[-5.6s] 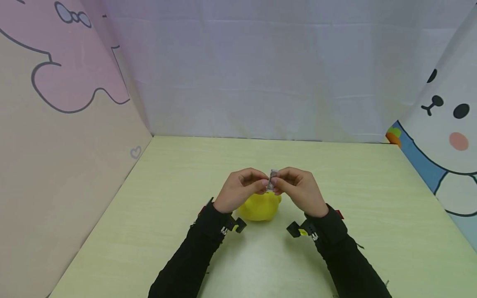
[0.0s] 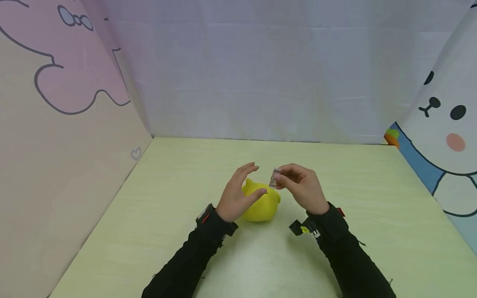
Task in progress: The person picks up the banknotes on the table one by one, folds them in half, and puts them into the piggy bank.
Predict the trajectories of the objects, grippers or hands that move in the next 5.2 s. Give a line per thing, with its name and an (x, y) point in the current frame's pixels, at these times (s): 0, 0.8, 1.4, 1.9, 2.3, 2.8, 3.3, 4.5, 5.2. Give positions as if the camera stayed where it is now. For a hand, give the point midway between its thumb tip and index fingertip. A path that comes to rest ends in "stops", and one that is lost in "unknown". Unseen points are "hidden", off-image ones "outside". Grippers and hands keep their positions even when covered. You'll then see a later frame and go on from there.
folded paper banknote: (274, 178) (270, 182) (267, 186) (265, 187) (264, 189) (263, 191) (263, 191) (262, 192) hidden
left hand: (261, 179) (257, 191) stops
right hand: (274, 176) (270, 180) (266, 184) (264, 185) (262, 188) (261, 192) stops

